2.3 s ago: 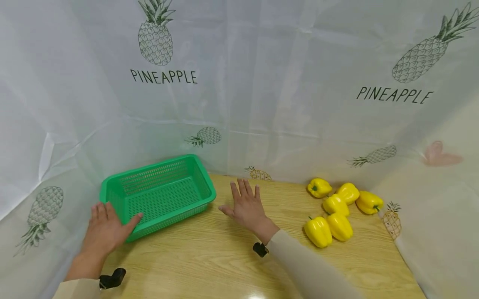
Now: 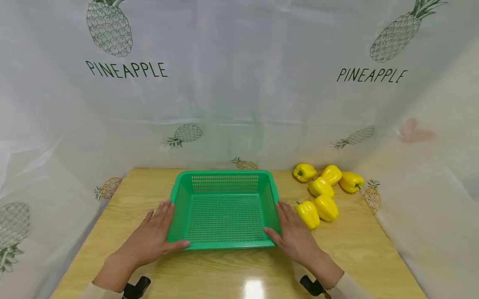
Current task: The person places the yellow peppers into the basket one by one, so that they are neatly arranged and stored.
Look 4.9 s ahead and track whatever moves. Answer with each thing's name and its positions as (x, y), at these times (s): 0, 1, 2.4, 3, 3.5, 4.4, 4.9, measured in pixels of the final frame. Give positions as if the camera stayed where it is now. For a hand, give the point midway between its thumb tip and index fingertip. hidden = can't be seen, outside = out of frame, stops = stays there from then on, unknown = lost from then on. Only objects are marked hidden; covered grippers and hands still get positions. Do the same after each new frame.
yellow bell pepper: (308, 214) (304, 216) (302, 195) (294, 181) (241, 168) (209, 195) (206, 201)
right hand: (274, 219) (309, 218) (306, 197) (297, 184) (244, 170) (208, 199) (205, 205)

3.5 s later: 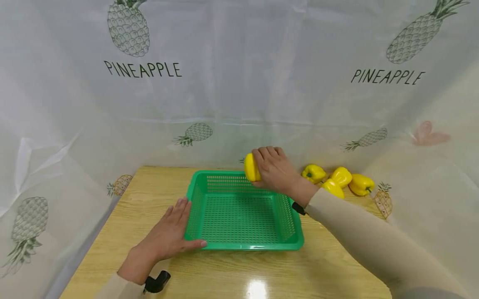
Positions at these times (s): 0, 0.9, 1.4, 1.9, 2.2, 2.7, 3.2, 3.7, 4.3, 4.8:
yellow bell pepper: (253, 168) (219, 194) (216, 200) stops
right hand: (255, 170) (218, 198) (215, 204) stops

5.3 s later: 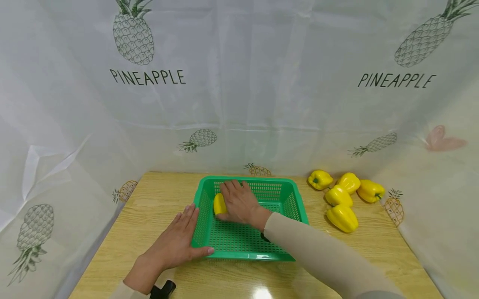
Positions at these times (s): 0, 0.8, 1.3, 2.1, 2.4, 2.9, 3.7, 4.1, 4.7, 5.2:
yellow bell pepper: (342, 218) (342, 218) (342, 218) (342, 218) (342, 218) (339, 218) (331, 216) (327, 215) (324, 210) (322, 204)
right hand: (219, 202) (263, 185) (313, 189) (352, 222) (352, 222) (347, 221) (336, 219) (331, 219) (330, 214) (328, 207)

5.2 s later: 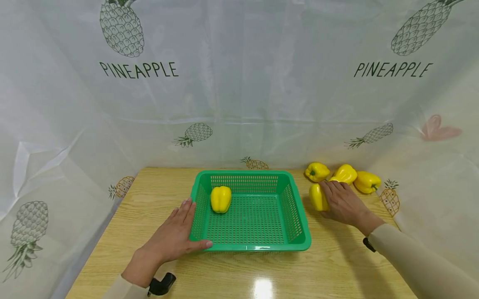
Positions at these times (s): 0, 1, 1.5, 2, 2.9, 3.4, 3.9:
yellow bell pepper: (319, 197) (287, 169) (250, 179) (245, 193) (243, 199) stops
right hand: (324, 200) (289, 171) (252, 182) (246, 197) (244, 204) stops

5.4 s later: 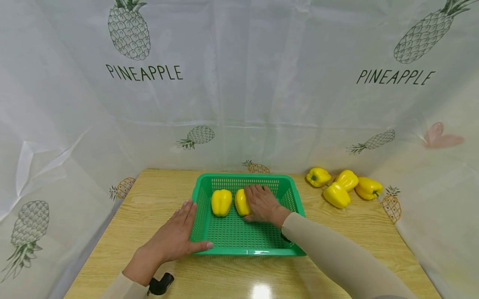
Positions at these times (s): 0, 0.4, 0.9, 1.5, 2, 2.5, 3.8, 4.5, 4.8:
yellow bell pepper: (337, 195) (337, 195) (337, 195) (337, 195) (337, 195) (337, 195) (334, 195) (332, 198) (328, 199)
right hand: (245, 207) (243, 207) (244, 204) (257, 188) (298, 174) (334, 183) (343, 195) (337, 201) (333, 202)

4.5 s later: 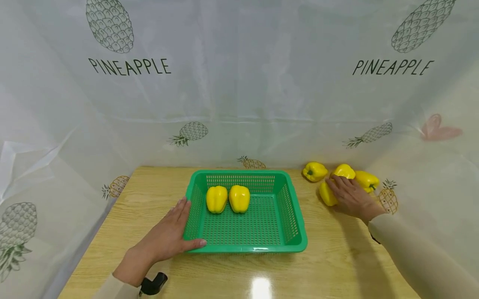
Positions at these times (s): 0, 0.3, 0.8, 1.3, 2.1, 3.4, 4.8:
yellow bell pepper: (329, 194) (324, 195) (320, 194) (316, 185) (282, 173) (256, 195) (261, 199)
right hand: (333, 196) (330, 198) (327, 198) (322, 188) (287, 175) (260, 199) (265, 206)

